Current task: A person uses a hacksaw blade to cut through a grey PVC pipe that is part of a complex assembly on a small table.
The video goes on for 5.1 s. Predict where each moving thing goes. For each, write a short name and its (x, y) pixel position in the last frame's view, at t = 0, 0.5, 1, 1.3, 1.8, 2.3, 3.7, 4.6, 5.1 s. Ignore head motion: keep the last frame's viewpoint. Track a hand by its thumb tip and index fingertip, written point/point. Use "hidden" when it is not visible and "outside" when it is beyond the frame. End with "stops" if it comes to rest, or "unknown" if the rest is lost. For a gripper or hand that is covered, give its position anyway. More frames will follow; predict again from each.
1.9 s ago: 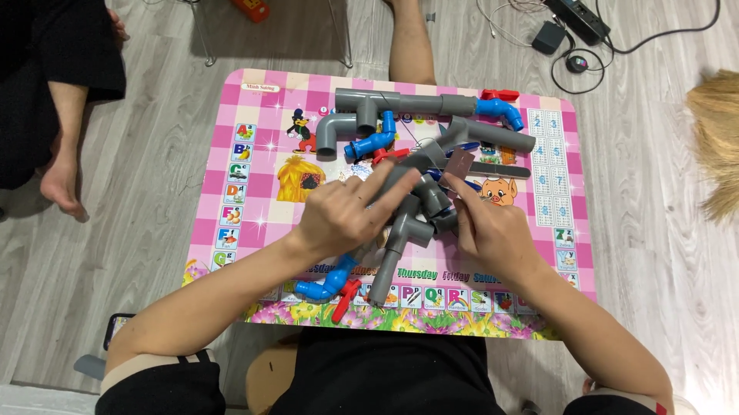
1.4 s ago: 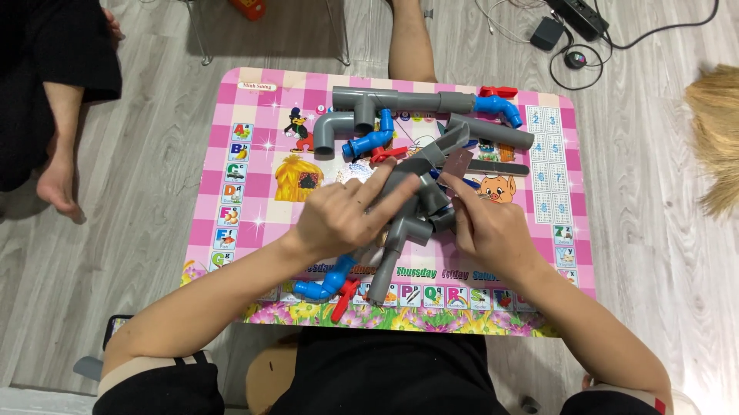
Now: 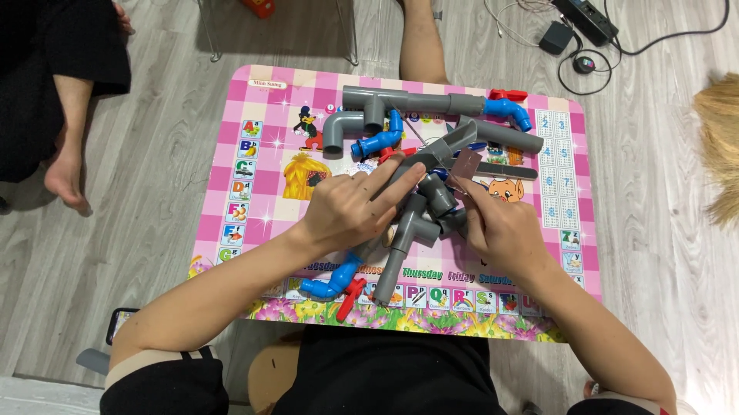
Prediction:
right hand: (471, 197)/(455, 179) (468, 200)/(455, 182) (460, 199)/(456, 180) (460, 200)/(460, 184) (464, 196)/(461, 180) (463, 202)/(456, 180) (465, 206)/(454, 180) (460, 208)/(450, 187) (458, 211)/(451, 189)

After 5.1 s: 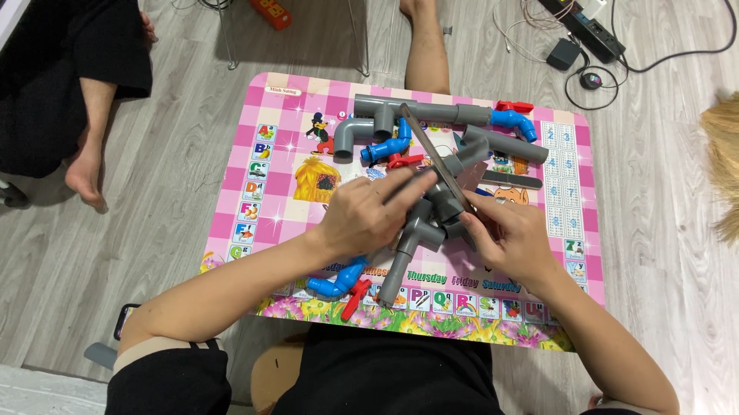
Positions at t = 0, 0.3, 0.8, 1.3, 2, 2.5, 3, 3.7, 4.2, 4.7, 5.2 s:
grey PVC pipe assembly with blue tap: (406, 188) (410, 189) (405, 185) (417, 195) (412, 191) (410, 187) (415, 195) (402, 184) (420, 204) (414, 202) (411, 201)
left hand: (401, 196)/(432, 169) (404, 197)/(439, 177) (405, 195)/(437, 179) (411, 199)/(449, 194) (409, 199)/(448, 189) (403, 195)/(444, 193) (411, 201)/(442, 193) (407, 194)/(437, 173) (414, 211)/(452, 198) (414, 210)/(446, 189) (408, 209)/(443, 183)

